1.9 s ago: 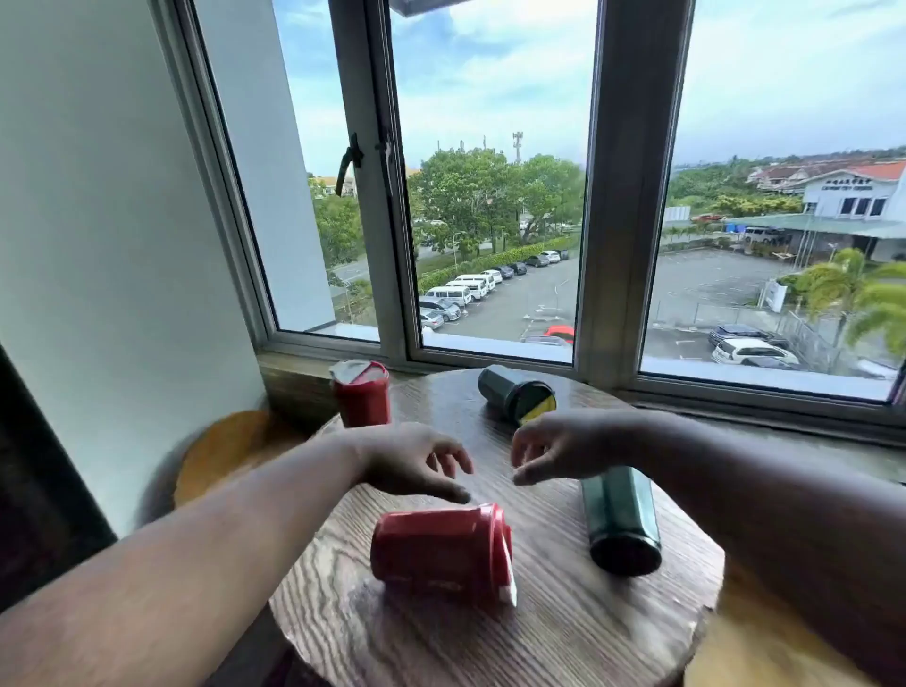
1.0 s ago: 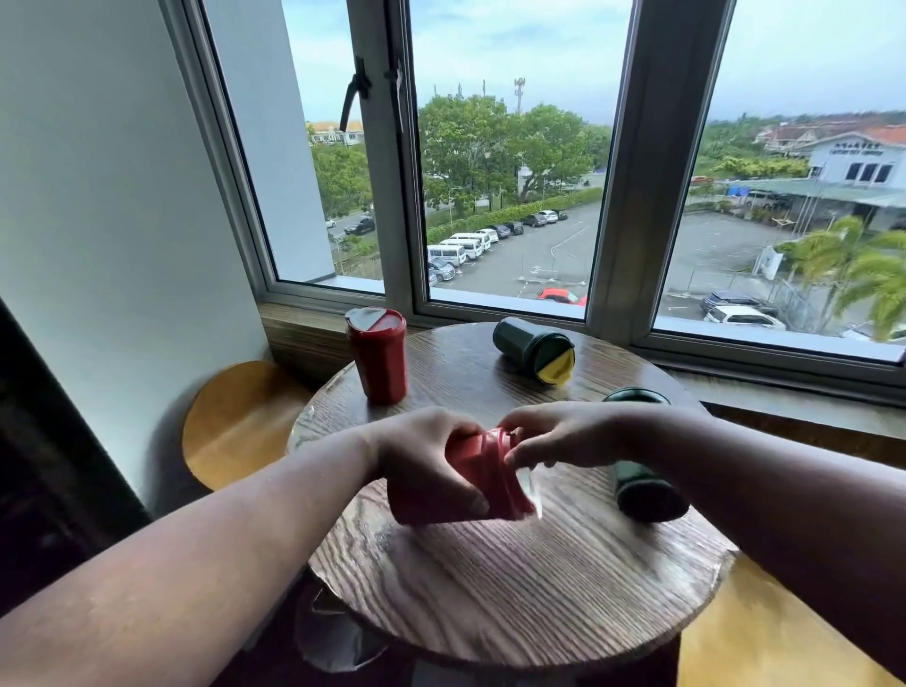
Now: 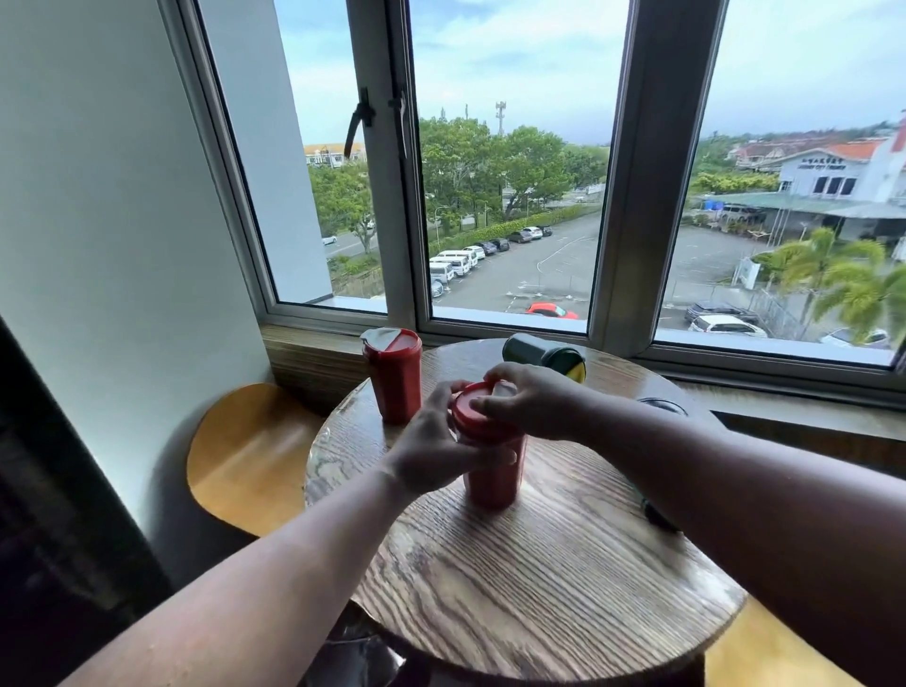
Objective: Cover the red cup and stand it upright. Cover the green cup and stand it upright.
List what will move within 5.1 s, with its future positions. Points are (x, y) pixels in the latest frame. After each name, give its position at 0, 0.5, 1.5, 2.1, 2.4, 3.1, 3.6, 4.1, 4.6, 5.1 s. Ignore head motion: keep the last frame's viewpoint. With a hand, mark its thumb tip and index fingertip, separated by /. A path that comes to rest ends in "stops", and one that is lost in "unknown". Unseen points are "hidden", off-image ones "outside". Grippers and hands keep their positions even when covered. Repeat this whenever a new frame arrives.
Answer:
green cup with yellow lid flap: (660, 467) (660, 467) (660, 467) (643, 437) (626, 423) (607, 428) stops
green cup with yellow lid flap: (544, 358) (544, 358) (544, 358) (544, 358) (544, 358) (544, 358) (544, 358) (547, 368) (537, 346) (524, 371)
left hand: (503, 458)/(472, 390) (482, 455)/(492, 384) (687, 418)/(635, 386) (674, 409)/(621, 378) (652, 425)/(601, 349) (658, 387)/(595, 340) (555, 350)/(538, 328) (552, 368)/(540, 348) (525, 331)/(528, 338) (504, 338)/(500, 357)
right hand: (472, 401)/(482, 387) (501, 392)/(514, 394) (695, 394)/(693, 404) (657, 378)/(646, 390) (638, 395)/(630, 363) (637, 367)/(634, 366) (580, 355)/(577, 339) (557, 368)/(552, 354) (539, 321)/(550, 341) (519, 319)/(536, 350)

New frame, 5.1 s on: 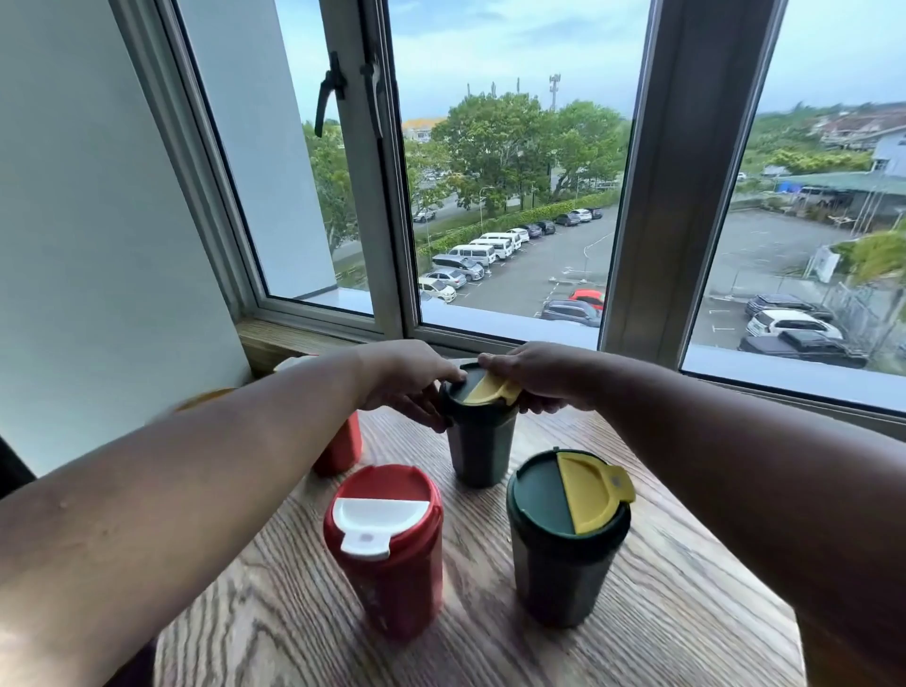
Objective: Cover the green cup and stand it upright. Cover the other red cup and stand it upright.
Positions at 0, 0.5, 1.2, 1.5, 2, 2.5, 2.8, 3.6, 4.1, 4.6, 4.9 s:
green cup with yellow lid flap: (480, 424) (475, 432) (475, 432) (475, 432) (475, 432) (473, 423) (462, 436) (473, 435) (479, 428) (497, 422) (497, 422)
red cup with white lid flap: (333, 432) (333, 432) (328, 417) (372, 426) (385, 428) (389, 426) (389, 426) (397, 426) (404, 422) (412, 427) (412, 427)
left hand: (457, 379)/(454, 401) (389, 339)/(385, 345) (334, 428)/(324, 356) (377, 445)/(366, 368) (392, 463)/(383, 373) (383, 458)/(400, 365) (382, 460)/(399, 368) (396, 469)/(408, 375) (399, 460)/(415, 370) (371, 416)/(377, 377) (438, 508)/(401, 457)
right hand: (478, 355)/(499, 396) (460, 350)/(496, 358) (340, 375)/(363, 380) (382, 388)/(396, 381) (400, 393)/(409, 374) (444, 429)/(481, 375) (459, 447)/(452, 371) (489, 440)/(465, 355) (495, 436)/(470, 344) (513, 436)/(504, 366) (552, 498)/(528, 436)

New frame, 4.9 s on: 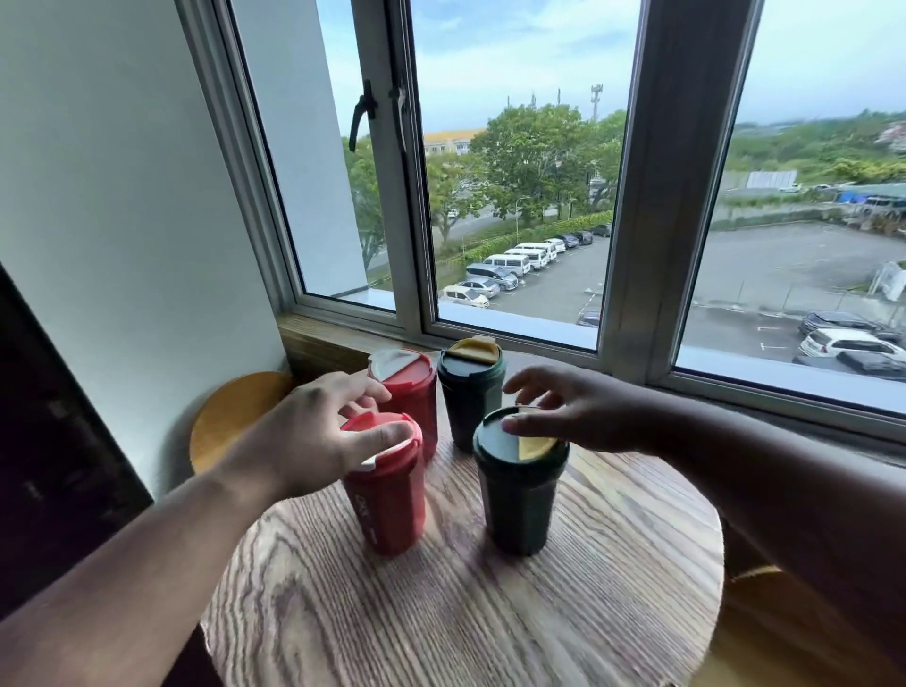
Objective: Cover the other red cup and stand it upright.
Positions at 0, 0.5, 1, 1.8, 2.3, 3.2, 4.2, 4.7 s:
red cup with white lid flap: (385, 484) (388, 481) (410, 458) (411, 458) (410, 457) (411, 467) stops
green cup with yellow lid flap: (520, 480) (515, 478) (489, 446) stops
red cup with white lid flap: (406, 394) (406, 394) (406, 394) (406, 394) (406, 394) (402, 376) stops
left hand: (409, 427)/(391, 401) (421, 474)/(377, 379) (432, 453)/(402, 354) (429, 454)/(399, 366) (434, 432)/(401, 362) (395, 371)/(391, 348) (415, 348)/(409, 331) (623, 378)/(598, 367)
right hand: (497, 427)/(496, 394) (516, 504)/(506, 408) (469, 462)/(490, 379) (468, 456)/(488, 377) (470, 425)/(490, 371) (424, 365)/(418, 358) (498, 360)/(496, 340) (670, 390)/(669, 389)

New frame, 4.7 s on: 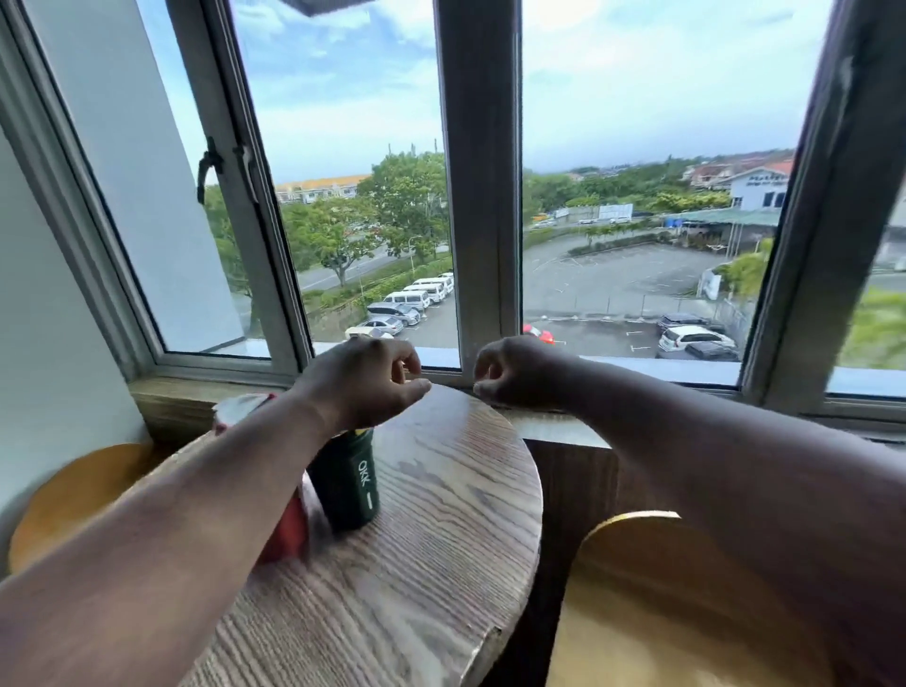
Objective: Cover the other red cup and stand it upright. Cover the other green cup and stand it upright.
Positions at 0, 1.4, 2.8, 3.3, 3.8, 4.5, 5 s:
left hand: (431, 383)/(416, 378) outside unknown
right hand: (473, 388)/(475, 387) outside unknown

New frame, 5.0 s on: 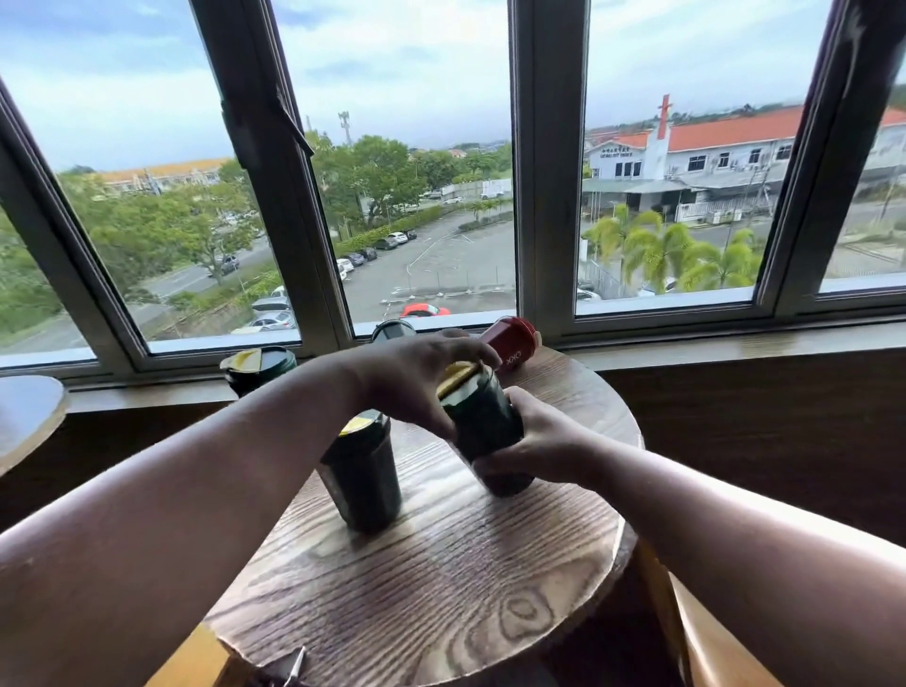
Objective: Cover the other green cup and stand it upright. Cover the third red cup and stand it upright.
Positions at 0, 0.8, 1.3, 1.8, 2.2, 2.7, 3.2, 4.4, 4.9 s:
green cup with yellow lid flap: (484, 429) (472, 439) (457, 441) stops
red cup with white lid flap: (507, 344) (507, 344) (507, 344) (507, 344) (495, 354) (485, 359) (477, 354) (459, 373) (462, 376)
left hand: (454, 438)/(500, 368) (479, 438)/(494, 366) (433, 449)/(485, 377) (486, 365)/(488, 343) (485, 339)/(475, 320) (487, 356)/(477, 331) (479, 364)/(467, 310) (463, 331)/(440, 328) (404, 329)/(380, 321)
right hand: (478, 472)/(488, 418) (461, 477)/(479, 411) (447, 482)/(456, 435) (519, 457)/(508, 413) (532, 337)/(537, 327) (508, 329)/(512, 338) (488, 325)/(501, 311) (464, 349)/(461, 320) (439, 300)/(437, 332)

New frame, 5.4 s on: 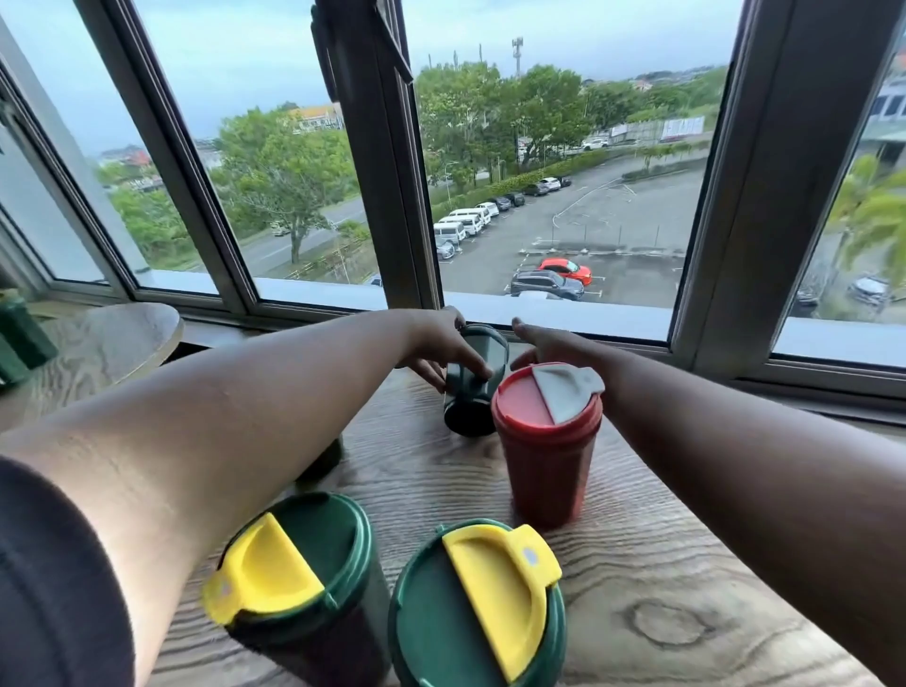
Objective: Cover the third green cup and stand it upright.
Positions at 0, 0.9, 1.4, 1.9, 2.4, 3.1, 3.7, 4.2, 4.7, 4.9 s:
green cup with yellow lid flap: (476, 380) (453, 409) (438, 422) (432, 425) (438, 435) (438, 435) (438, 435) (429, 416) (464, 409) (464, 407)
green cup with yellow lid flap: (320, 459) (320, 459) (320, 459) (320, 459) (320, 459) (281, 444) (292, 473) (311, 469) (338, 461) (346, 446)
left hand: (492, 378)/(468, 336) (452, 413)/(432, 350) (427, 438)/(438, 343) (400, 439)/(411, 336) (270, 416)/(265, 328) (274, 458)/(299, 370) (278, 497)/(323, 388) (292, 498)/(337, 389) (319, 493)/(353, 386) (328, 482)/(360, 378)
right hand: (524, 325)/(521, 352) (455, 369)/(484, 375) (437, 389)/(460, 372) (425, 397)/(461, 377) (316, 375)/(337, 345) (286, 411)/(315, 376) (292, 447)/(328, 407) (339, 454)/(357, 373) (405, 448)/(423, 354) (395, 439)/(427, 342)

